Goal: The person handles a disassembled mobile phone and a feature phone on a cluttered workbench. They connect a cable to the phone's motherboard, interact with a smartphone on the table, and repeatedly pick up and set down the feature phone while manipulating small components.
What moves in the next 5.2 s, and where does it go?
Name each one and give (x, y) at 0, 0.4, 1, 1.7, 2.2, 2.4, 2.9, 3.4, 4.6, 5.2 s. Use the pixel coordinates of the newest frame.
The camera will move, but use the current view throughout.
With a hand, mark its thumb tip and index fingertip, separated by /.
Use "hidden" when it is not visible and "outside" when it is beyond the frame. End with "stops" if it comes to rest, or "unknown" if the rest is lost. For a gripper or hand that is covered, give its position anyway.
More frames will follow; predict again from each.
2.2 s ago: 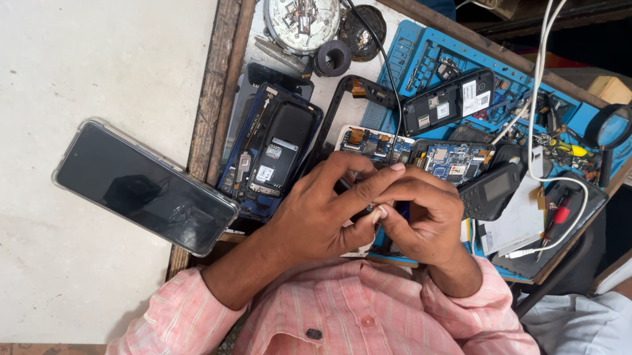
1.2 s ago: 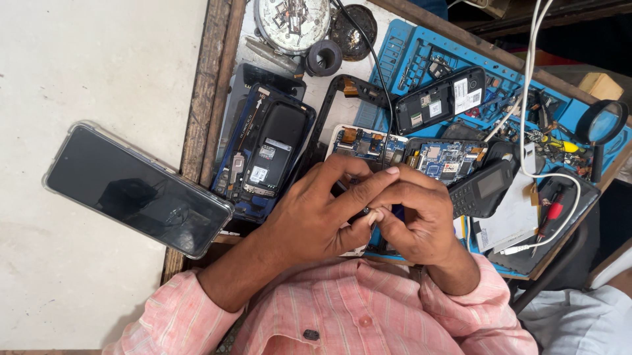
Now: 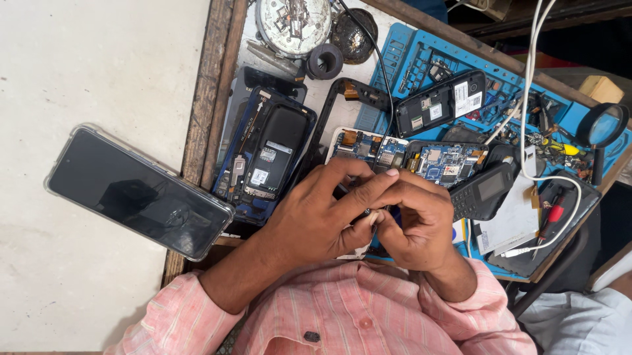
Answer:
smartphone in clear case: (139, 192) (139, 192) (139, 192) (139, 192) (139, 192) (139, 192) (139, 192) (139, 192) (130, 222) (130, 197)
left hand: (380, 221)/(392, 172) (379, 221)/(392, 176) (381, 216)/(395, 174) (380, 215)/(395, 172) (382, 218)/(395, 174) (381, 217)/(395, 174) (381, 218)/(396, 175) (383, 222)/(395, 177) (377, 216)/(391, 183) (375, 221)/(389, 187)
right hand: (382, 210)/(373, 204) (375, 211)/(375, 200) (379, 209)/(378, 204) (379, 206)/(378, 201) (377, 210)/(376, 201) (376, 209)/(376, 203) (374, 209)/(377, 202) (376, 212)/(376, 204) (168, 269)/(110, 189) (174, 235)/(109, 183)

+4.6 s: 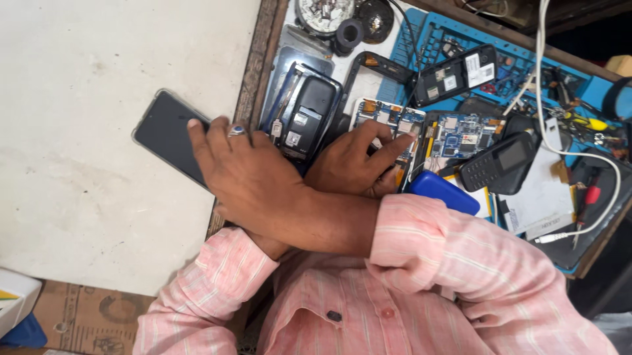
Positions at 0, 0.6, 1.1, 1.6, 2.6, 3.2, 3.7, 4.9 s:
smartphone in clear case: (202, 158) (204, 143) (198, 141) (183, 131) (227, 132) stops
black keypad feature phone: (498, 163) (498, 163) (498, 163) (498, 163) (498, 163) (506, 158) (490, 164) (485, 143)
blue feature phone: (444, 193) (444, 193) (444, 193) (454, 192) (474, 188) (464, 202) stops
small black block with black cable: hidden hidden hidden hidden (393, 161) (425, 150) (442, 149) (439, 145)
left hand: (399, 171)/(410, 137) (396, 174)/(407, 138) (397, 170)/(409, 137) (387, 166)/(389, 142) (410, 170)/(423, 143) (436, 147)/(447, 123) (455, 146)/(460, 126) (454, 149)/(461, 124)
right hand: (224, 200)/(195, 122) (231, 176)/(194, 121) (222, 182)/(179, 142) (235, 145)/(204, 126) (488, 201)/(491, 181) (525, 196)/(551, 166) (522, 189)/(535, 157) (534, 155)/(548, 123)

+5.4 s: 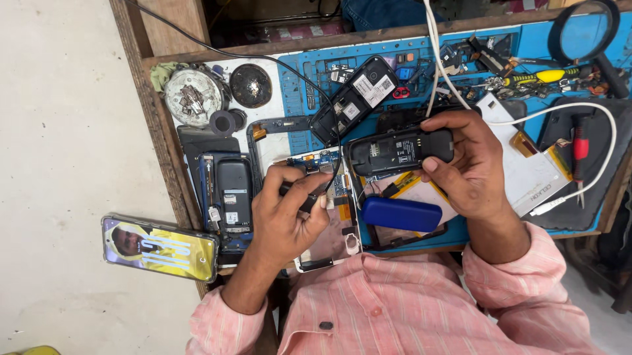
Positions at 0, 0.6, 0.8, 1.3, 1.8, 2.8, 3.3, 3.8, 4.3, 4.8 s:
black keypad feature phone: (400, 152) (401, 151) (399, 151) (398, 149) (402, 150) (463, 187) outside outside outside outside
small black block with black cable: (307, 202) (309, 202) (310, 202) (309, 198) (308, 198) hidden hidden (288, 198) (279, 203) (281, 203)
black magnifying glass: (583, 32) (583, 32) (583, 32) (583, 32) (583, 32) (583, 32) (583, 32) (583, 32) outside outside
right hand: (427, 159)/(431, 124) (428, 159)/(429, 125) (424, 160)/(424, 126) (423, 162)/(422, 124) (421, 162)/(415, 125) (442, 177)/(433, 164) (619, 118)/outside (611, 79)/outside outside outside

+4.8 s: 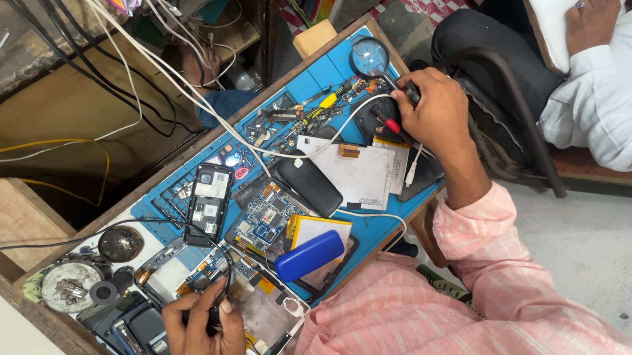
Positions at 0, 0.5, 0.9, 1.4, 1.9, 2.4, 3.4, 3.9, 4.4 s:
black keypad feature phone: (412, 94) (366, 162) (265, 184) (258, 158) (253, 159) (243, 172) stops
left hand: (226, 301)/(218, 283) (227, 298)/(216, 278) (223, 297)/(213, 278) (229, 294)/(219, 274) (228, 298)/(217, 279) (228, 293)/(218, 278) (227, 293)/(208, 273) (226, 294)/(206, 275) (224, 294)/(203, 276)
right hand: (395, 93)/(402, 83) (375, 158)/(361, 134) (268, 154)/(242, 150) (271, 160)/(250, 130) (267, 183)/(242, 152) (266, 206)/(233, 158) (289, 145)/(226, 165) (288, 146)/(228, 166) (288, 144)/(232, 166)

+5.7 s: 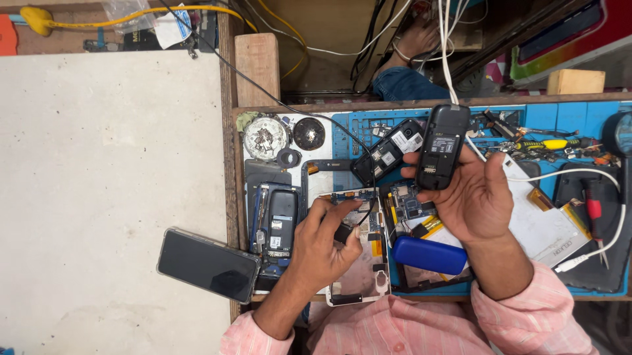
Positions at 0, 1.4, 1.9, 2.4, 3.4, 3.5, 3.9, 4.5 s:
right hand: (505, 151)/(431, 142) (499, 150)/(431, 140) (503, 146)/(430, 137) (508, 157)/(422, 135) (509, 163)/(422, 137) (506, 160)/(420, 136) (507, 152)/(420, 135) (511, 149)/(427, 134)

